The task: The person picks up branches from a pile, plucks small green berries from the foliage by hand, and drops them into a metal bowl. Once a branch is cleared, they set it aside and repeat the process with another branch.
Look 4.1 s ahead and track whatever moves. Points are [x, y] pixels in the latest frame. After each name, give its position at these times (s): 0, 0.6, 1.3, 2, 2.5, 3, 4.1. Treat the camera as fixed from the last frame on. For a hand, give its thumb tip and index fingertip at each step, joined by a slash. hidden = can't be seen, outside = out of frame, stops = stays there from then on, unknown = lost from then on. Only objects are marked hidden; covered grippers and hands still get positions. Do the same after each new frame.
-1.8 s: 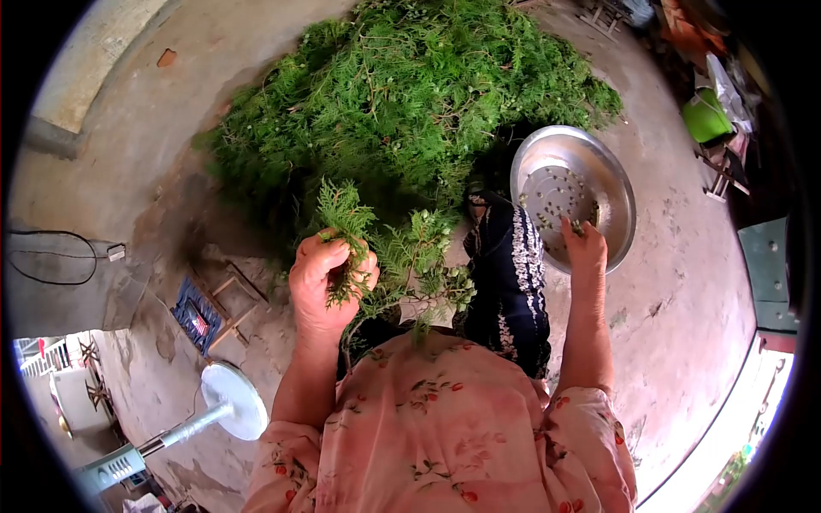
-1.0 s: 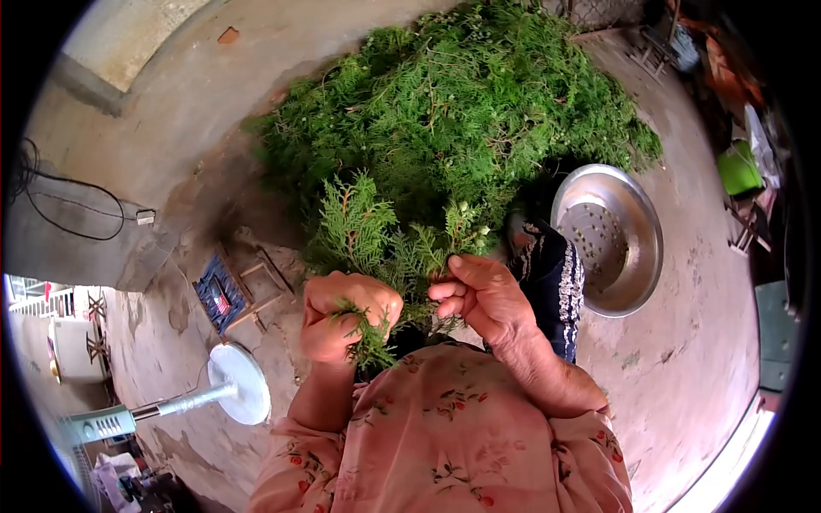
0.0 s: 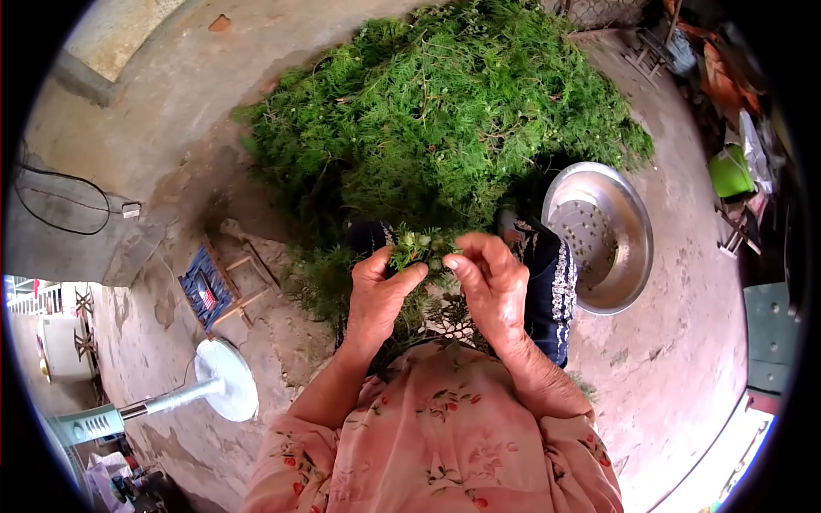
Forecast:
green cypress branch with berries: [404, 269] [411, 268] [414, 277] [416, 277] [422, 275] [425, 277] [418, 279]
right hand: [448, 260]/[458, 248] [477, 243]/[471, 236] [458, 255]/[449, 260] [446, 261]/[446, 260] [455, 259]/[445, 244] [475, 239]/[454, 239] [439, 270]/[434, 249]

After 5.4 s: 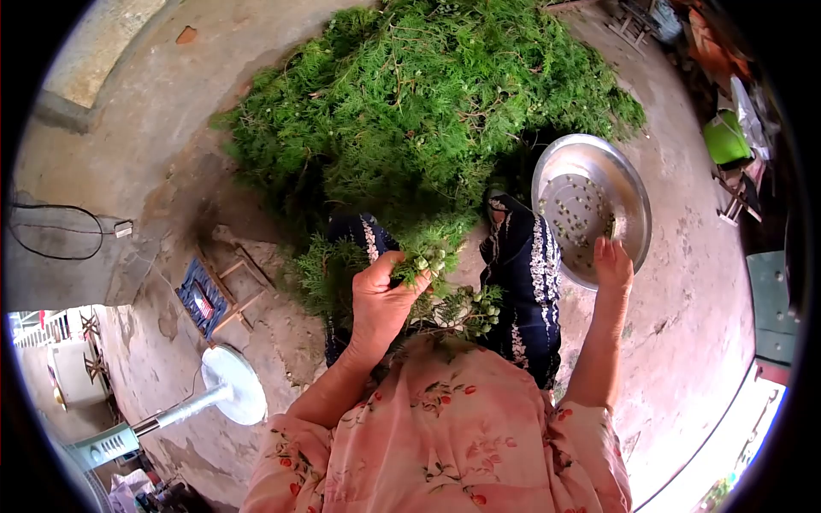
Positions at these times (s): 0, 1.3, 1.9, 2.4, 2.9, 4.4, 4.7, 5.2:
green cypress branch with berries: [417, 276] [420, 295] [417, 293] [416, 289] [415, 288] [375, 301] [348, 302] [350, 276]
left hand: [427, 272]/[420, 263] [432, 285]/[431, 281] [426, 281]/[421, 279] [423, 278]/[417, 271] [421, 275]/[417, 269] [318, 235]/[345, 234] [273, 235]/[297, 231] [271, 234]/[287, 220]
right hand: [613, 238]/[612, 235] [447, 264]/[439, 261] [436, 282]/[430, 266] [452, 265]/[436, 257] [445, 267]/[432, 254] [598, 227]/[594, 222] [604, 252]/[607, 251] [508, 220]/[500, 214]

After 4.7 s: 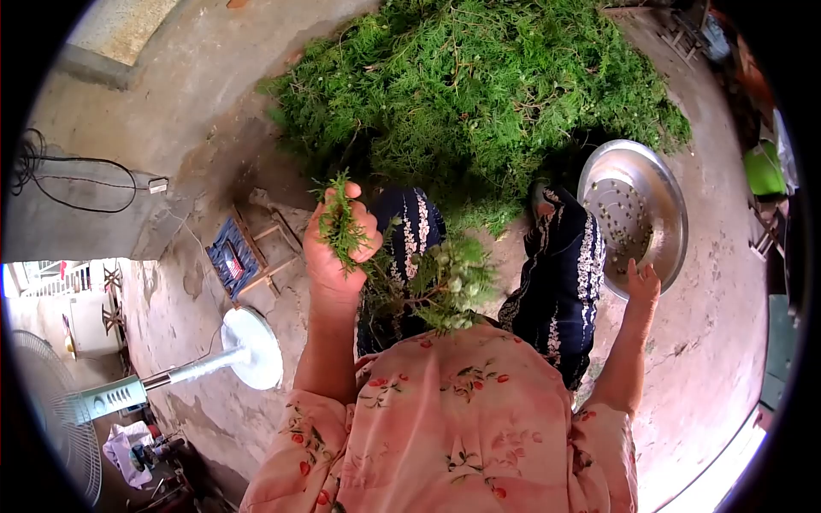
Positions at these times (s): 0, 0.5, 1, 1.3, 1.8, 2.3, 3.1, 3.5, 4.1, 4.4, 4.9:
green cypress branch with berries: [398, 272] [404, 245] [424, 266] [440, 266] [419, 243] [427, 246] [401, 234] [390, 229] [387, 208] [377, 185] [382, 204]
left hand: [327, 195]/[353, 193] [325, 193]/[345, 180] [356, 204]/[378, 198] [376, 203]/[402, 204] [424, 213]/[415, 180] [461, 241]/[462, 230] [331, 180]/[340, 179] [324, 200]/[331, 194] [321, 199]/[299, 184] [396, 203]/[388, 184] [380, 208]/[384, 202]
right hand: [641, 262]/[644, 261] [565, 210]/[558, 203] [442, 220]/[433, 222] [480, 205]/[474, 212] [573, 199]/[568, 188] [497, 221]/[491, 215] [453, 278]/[449, 273] [413, 257]/[409, 258] [402, 234]/[407, 224] [397, 247]/[401, 237] [449, 194]/[443, 184]

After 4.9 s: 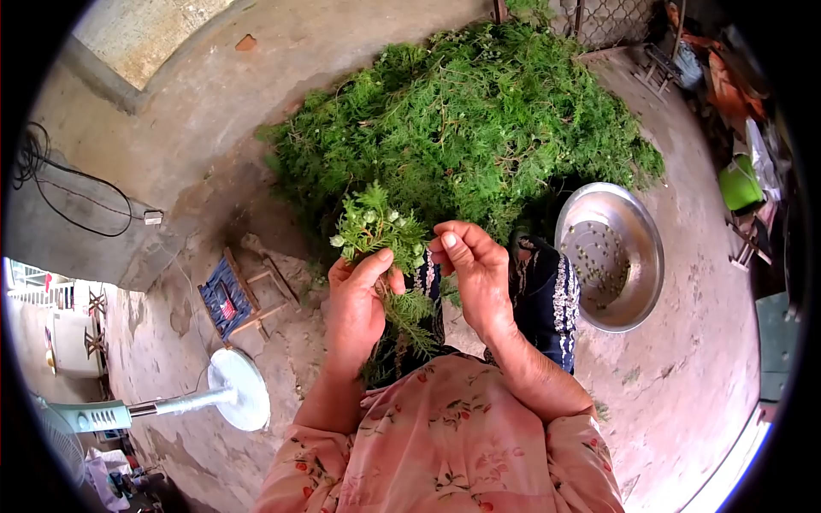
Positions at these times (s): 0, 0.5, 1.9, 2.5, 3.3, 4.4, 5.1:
green cypress branch with berries: [385, 250] [388, 264] [392, 267] [393, 264] [399, 265] [451, 285] [480, 261]
left hand: [383, 254]/[386, 248] [394, 265]/[396, 258] [394, 268]/[411, 273] [395, 263]/[404, 270] [412, 272]/[412, 269] [457, 281]/[453, 277] [481, 257]/[480, 256]
right hand: [440, 242]/[435, 234] [423, 255]/[419, 242] [441, 253]/[429, 245] [438, 266]/[430, 255] [441, 263]/[430, 257] [636, 307]/[633, 304] [572, 306]/[567, 303]

